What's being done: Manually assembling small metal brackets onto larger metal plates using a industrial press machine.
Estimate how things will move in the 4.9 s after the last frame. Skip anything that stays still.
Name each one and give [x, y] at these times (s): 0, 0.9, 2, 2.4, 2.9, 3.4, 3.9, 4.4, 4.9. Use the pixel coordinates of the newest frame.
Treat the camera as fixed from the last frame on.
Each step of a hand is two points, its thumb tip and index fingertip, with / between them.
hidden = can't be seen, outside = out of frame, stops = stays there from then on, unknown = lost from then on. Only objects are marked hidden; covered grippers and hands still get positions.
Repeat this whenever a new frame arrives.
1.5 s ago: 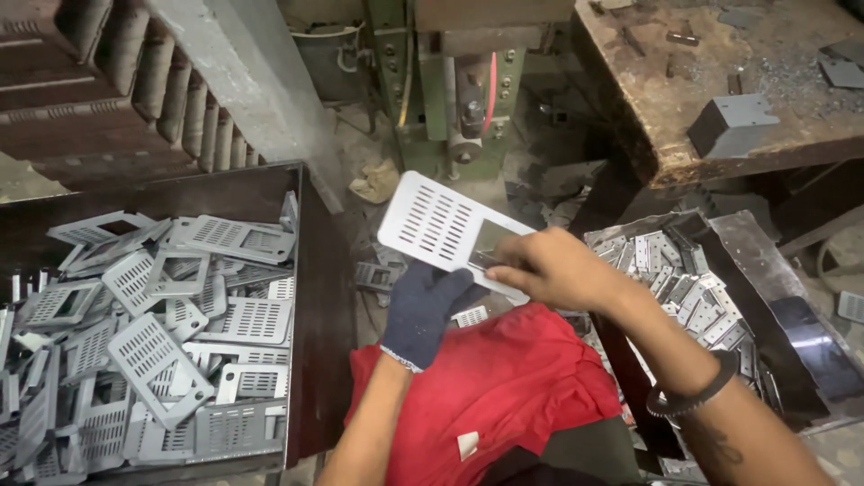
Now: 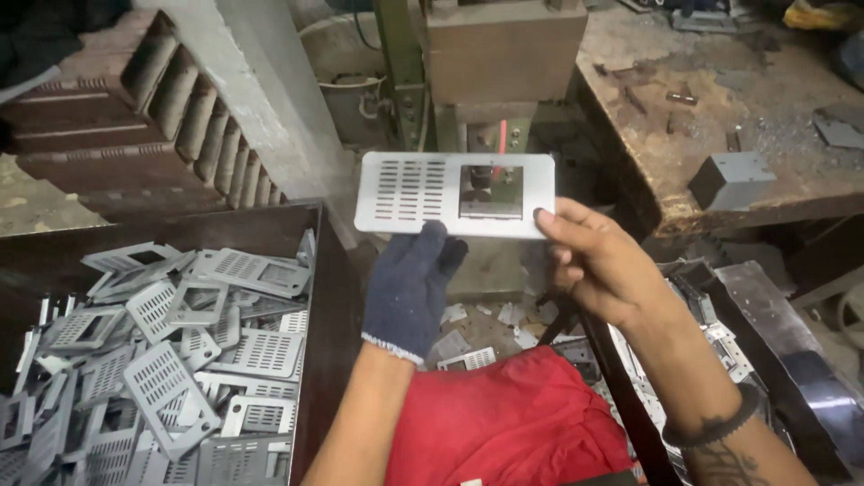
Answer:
slotted metal plate with window: [455, 194] [451, 141] [450, 138] [453, 133] [461, 132] [469, 144] [467, 148] [443, 139] [428, 155]
small metal hinge bracket: [490, 211] [486, 152] [485, 150] [484, 144] [498, 152] [504, 151] [503, 154] [468, 150] hidden
left hand: [431, 229]/[435, 217] [429, 172]/[431, 160] [394, 154]/[400, 152] [397, 152]/[404, 151] [412, 142]/[414, 139] [416, 152]/[420, 151] [443, 175]/[440, 151] [390, 146]/[398, 147] [394, 152]/[402, 149]
right hand: [545, 217]/[534, 212] [533, 142]/[531, 147] [529, 140]/[526, 144] [535, 144]/[539, 148] [541, 158]/[551, 165] [552, 149]/[559, 155] [554, 154]/[548, 156] [522, 152]/[523, 154] [657, 193]/[658, 204]

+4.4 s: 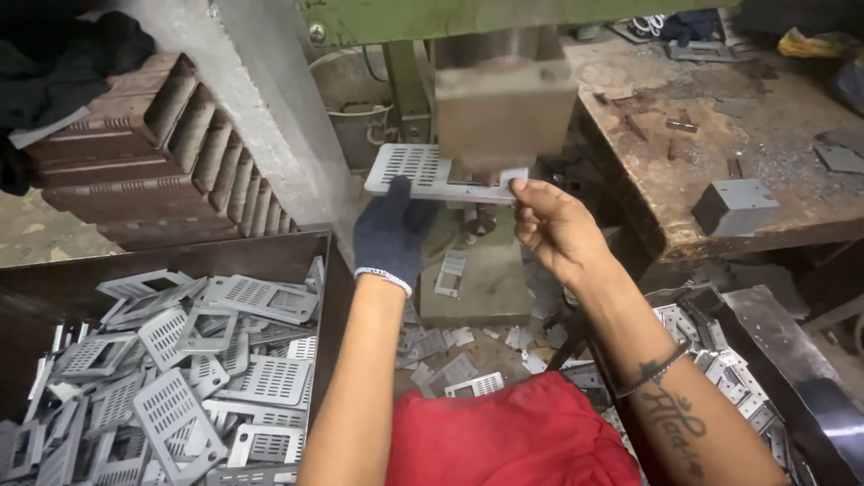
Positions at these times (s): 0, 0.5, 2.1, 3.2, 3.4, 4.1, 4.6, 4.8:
slotted metal plate with window: [447, 175] [433, 190] [467, 418] [524, 334] [522, 335] [517, 335] [519, 331] [524, 328]
small metal hinge bracket: [471, 185] hidden [446, 435] [491, 342] [489, 342] [485, 341] [487, 338] [492, 335]
small gray square metal cover: [744, 194] [744, 194] [752, 195] [523, 365] [520, 365] [514, 366] [516, 363] [520, 361]
left hand: [396, 183]/[404, 183] [401, 187]/[408, 183] [435, 454]/[444, 428] [479, 366]/[491, 353] [474, 363]/[482, 351] [469, 366]/[477, 350] [472, 367]/[479, 355] [477, 366]/[483, 356]
right hand: [523, 187]/[524, 189] [659, 223]/[662, 234] [736, 219]/[751, 203] [551, 345]/[548, 335] [544, 353]/[542, 339] [540, 353]/[535, 333] [543, 351]/[538, 329] [548, 347]/[541, 322]

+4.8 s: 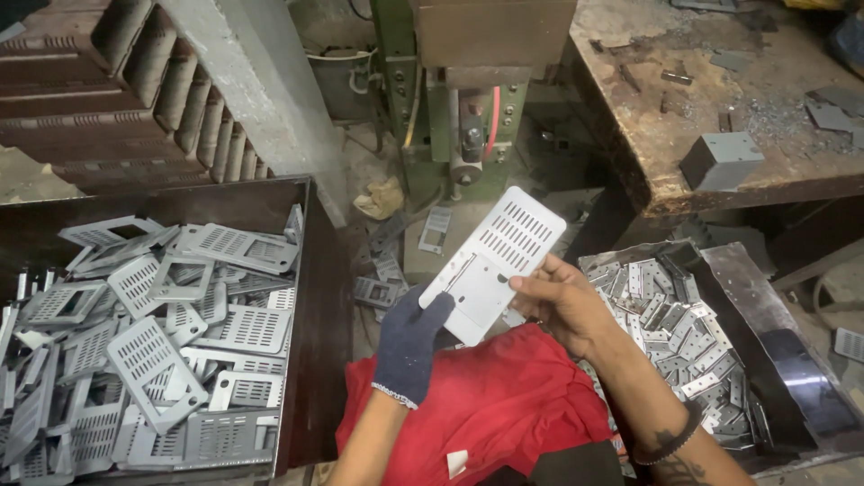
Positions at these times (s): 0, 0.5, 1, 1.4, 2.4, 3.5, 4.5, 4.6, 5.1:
slotted metal plate with window: [493, 265] [504, 241] [488, 137] [484, 137] [487, 139] [504, 125] hidden hidden hidden
small metal hinge bracket: [460, 271] [467, 251] [448, 136] [445, 136] [446, 138] hidden hidden hidden hidden
small gray square metal cover: [482, 286] [493, 266] [475, 153] [473, 152] [477, 153] [490, 140] hidden hidden hidden
slotted metal plate with window: [158, 374] [158, 374] [158, 374] [158, 374] [158, 374] [158, 374] [158, 374] [149, 385] [101, 322]
left hand: [444, 300]/[451, 292] [451, 277]/[462, 264] [429, 162]/[439, 155] [429, 160]/[438, 153] [432, 158]/[443, 152] [432, 155]/[432, 145] [205, 319]/[178, 324] [208, 331]/[179, 334] [121, 342]/[123, 331]
right hand: [515, 282]/[510, 260] [531, 257]/[523, 231] [521, 139]/[515, 117] [515, 132]/[509, 114] [520, 133]/[516, 118] [533, 115]/[533, 100] unknown

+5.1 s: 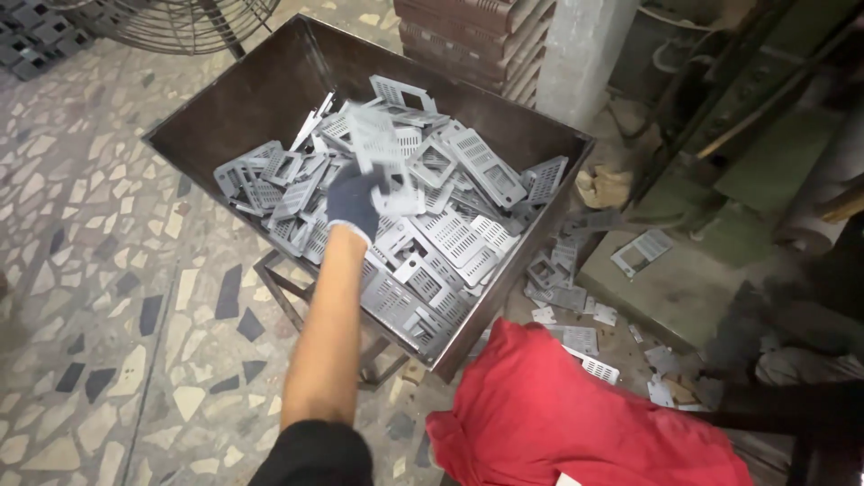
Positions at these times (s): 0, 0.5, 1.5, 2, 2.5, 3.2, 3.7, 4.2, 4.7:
slotted metal plate with window: [382, 159] [535, 188] [784, 327] [807, 332] [802, 301] [790, 297] [813, 292] [817, 289] [838, 285]
small metal hinge bracket: hidden hidden [784, 380] [781, 368] [779, 328] [768, 324] [787, 319] [791, 318] [809, 315]
left hand: [379, 181]/[383, 174] [516, 207]/[528, 187] [721, 356]/[735, 343] [730, 359]/[743, 345] [726, 313]/[735, 293] [741, 312]/[734, 287] [729, 299]/[736, 286] [722, 298]/[729, 287] [740, 295]/[744, 291]

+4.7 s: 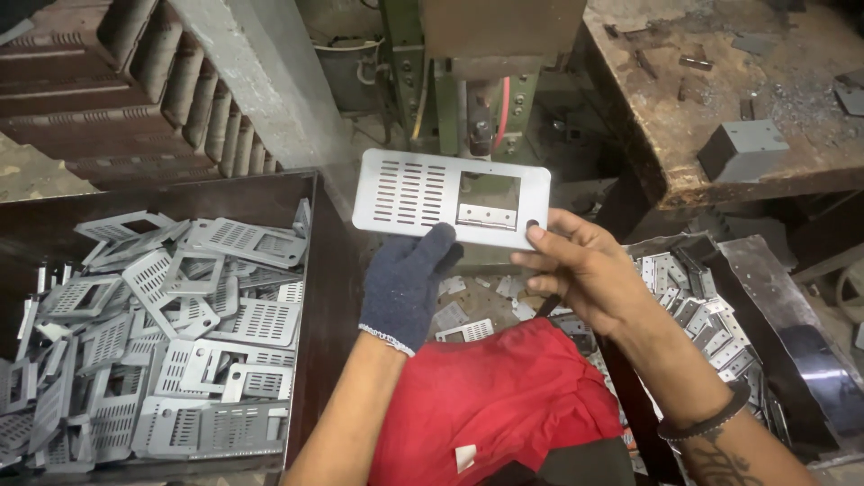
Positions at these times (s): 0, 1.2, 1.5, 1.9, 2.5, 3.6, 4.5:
slotted metal plate with window: [451, 198] [456, 113] [456, 103] [459, 110] [470, 103] [472, 117] [442, 125]
small metal hinge bracket: [486, 216] [490, 123] [482, 119] [494, 120] [493, 116] [506, 124] hidden
left hand: [441, 232]/[446, 225] [427, 130]/[439, 123] [396, 115]/[406, 124] [396, 112]/[411, 109] [401, 108]/[418, 119] [417, 99]/[428, 125] [416, 137]/[403, 104]
right hand: [536, 232]/[523, 223] [538, 122]/[541, 125] [538, 120]/[538, 123] [545, 121]/[540, 125] [543, 118]/[544, 123] [557, 133]/[554, 135] [650, 183]/[652, 186]

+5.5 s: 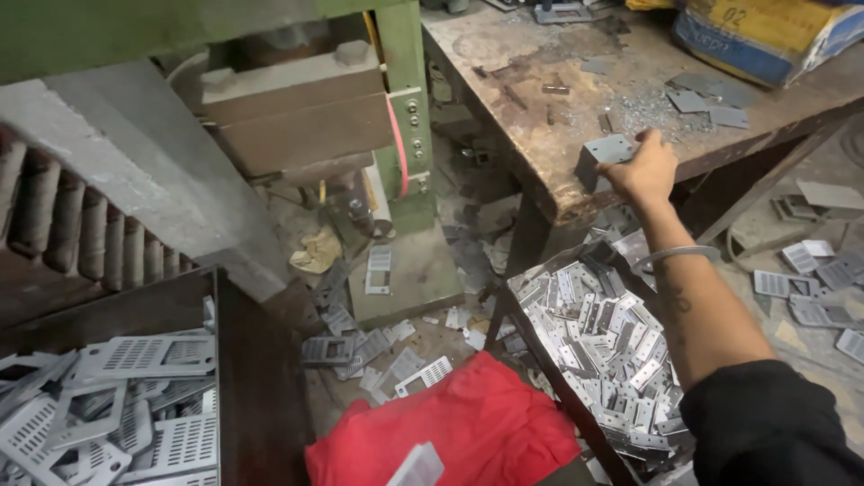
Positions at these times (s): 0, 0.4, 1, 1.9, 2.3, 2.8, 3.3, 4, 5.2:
slotted metal plate with window: [337, 362] [346, 430] [391, 278] [403, 279] [403, 278] [405, 277] [399, 250] [356, 204] [354, 194]
small metal hinge bracket: hidden [327, 451] [366, 306] [377, 303] [377, 301] [379, 300] [371, 275] [328, 212] [330, 204]
small gray square metal cover: [612, 149] [538, 163] [366, 337] [382, 336] [380, 337] [381, 337] [365, 320] [327, 238] [333, 222]
right hand: [598, 169]/[643, 138] [547, 184]/[578, 150] [417, 345]/[421, 279] [434, 285]/[431, 271] [435, 286]/[431, 271] [439, 282]/[436, 268] [436, 256]/[434, 239] [394, 182]/[392, 173] [397, 163]/[397, 158]

